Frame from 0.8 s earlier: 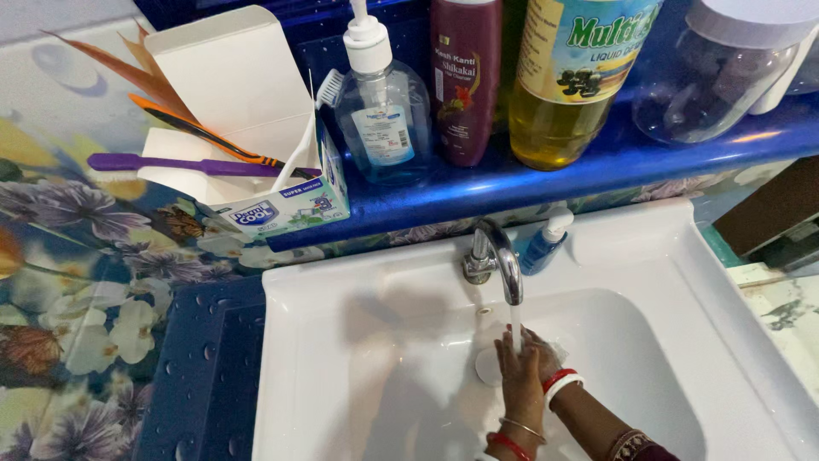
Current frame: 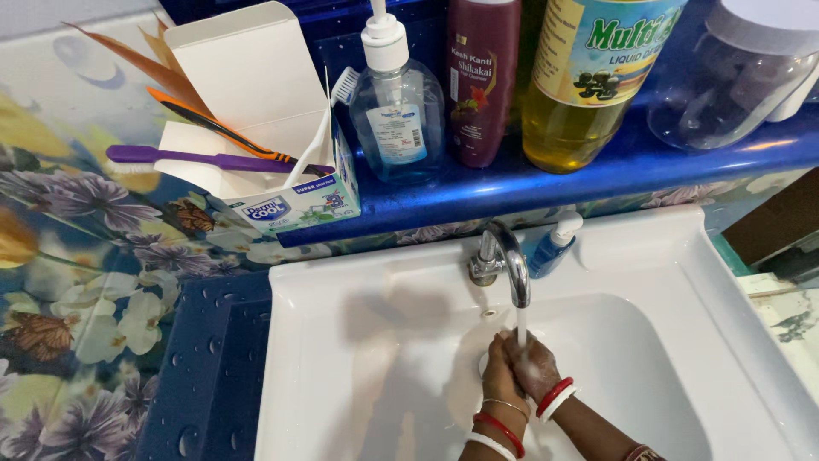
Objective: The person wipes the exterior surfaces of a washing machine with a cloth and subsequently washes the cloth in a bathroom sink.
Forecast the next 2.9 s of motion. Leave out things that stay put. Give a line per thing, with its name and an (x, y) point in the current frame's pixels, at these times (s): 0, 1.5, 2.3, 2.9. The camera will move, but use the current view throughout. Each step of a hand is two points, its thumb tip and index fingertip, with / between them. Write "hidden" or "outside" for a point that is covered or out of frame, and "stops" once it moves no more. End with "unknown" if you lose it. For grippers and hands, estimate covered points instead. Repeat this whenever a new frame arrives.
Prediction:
left hand: (498, 338)/(519, 336) (523, 343)/(507, 318) (492, 329)/(507, 328) (478, 333)/(490, 332)
right hand: (506, 338)/(510, 353) (507, 364)/(514, 352) (508, 334)/(515, 323) (508, 310)/(502, 299)

